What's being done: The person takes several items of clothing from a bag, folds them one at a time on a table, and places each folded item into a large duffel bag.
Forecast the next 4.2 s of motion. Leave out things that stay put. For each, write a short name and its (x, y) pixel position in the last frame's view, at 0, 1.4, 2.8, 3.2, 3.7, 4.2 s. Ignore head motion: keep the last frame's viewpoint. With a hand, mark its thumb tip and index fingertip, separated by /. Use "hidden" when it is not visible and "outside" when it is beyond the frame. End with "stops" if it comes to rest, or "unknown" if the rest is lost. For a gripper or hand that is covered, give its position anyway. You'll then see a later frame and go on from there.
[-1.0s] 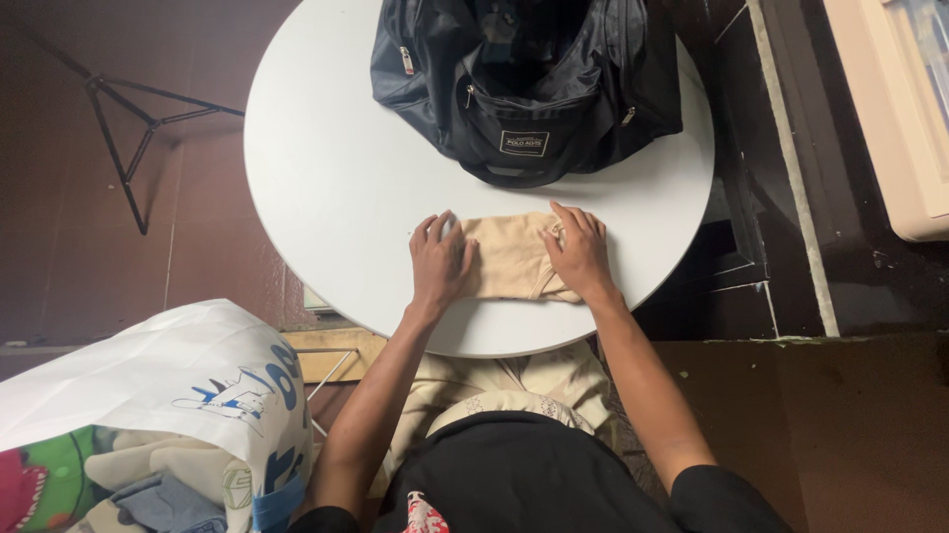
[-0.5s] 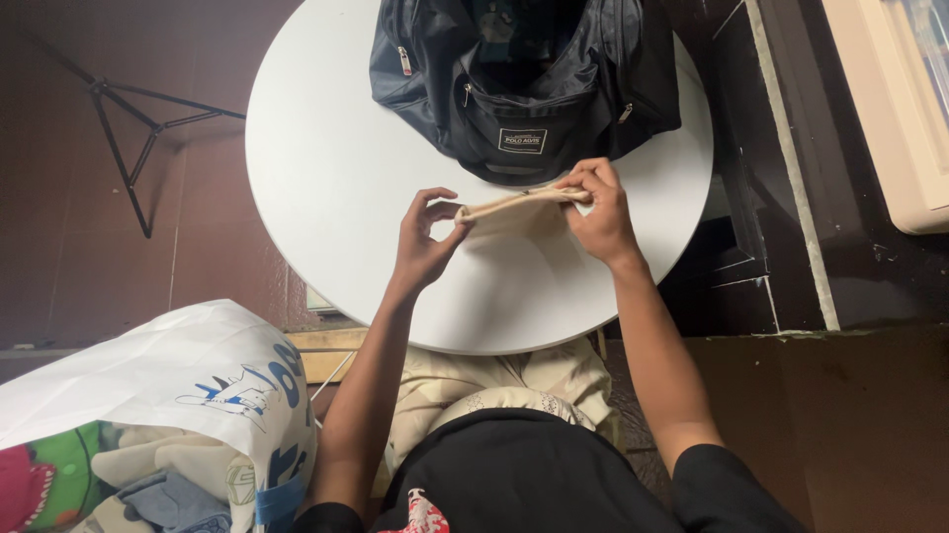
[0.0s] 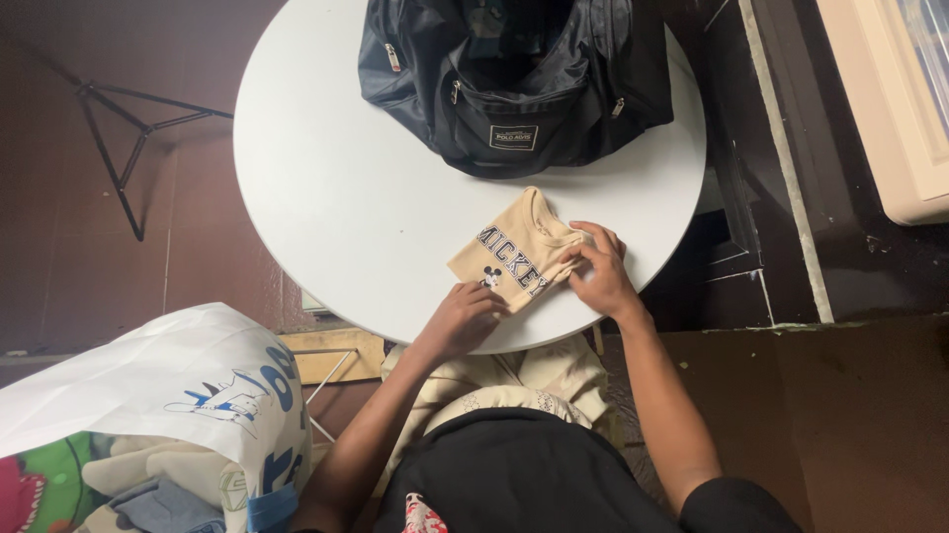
beige Mickey T-shirt: (519, 252) (536, 262) outside outside hidden hidden
left hand: (498, 322)/(508, 313) (511, 260)/(503, 240) outside (518, 3)/outside outside outside
right hand: (571, 275)/(567, 265) (544, 282)/(577, 245) outside outside outside (520, 3)/outside

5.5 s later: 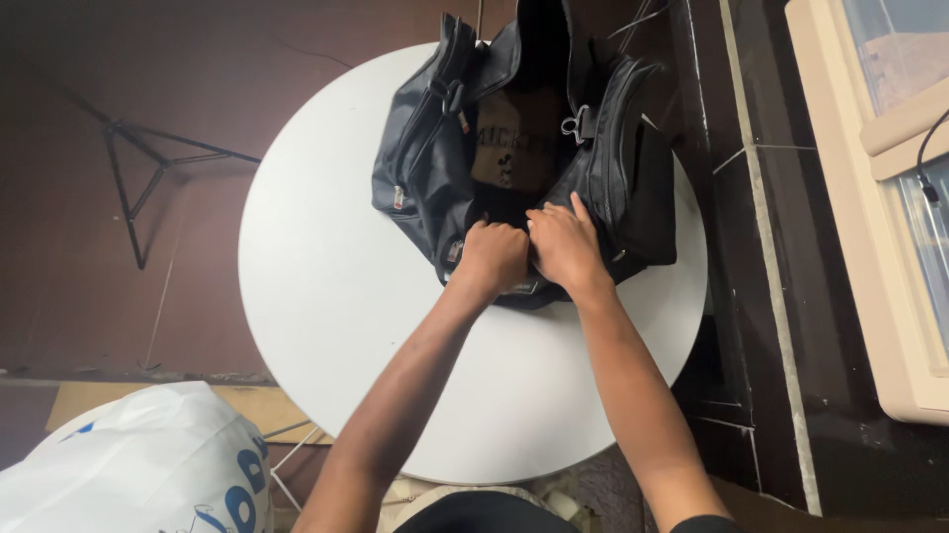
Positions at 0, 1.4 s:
left hand: (509, 256)/(508, 264) outside
right hand: (536, 234)/(532, 226) outside

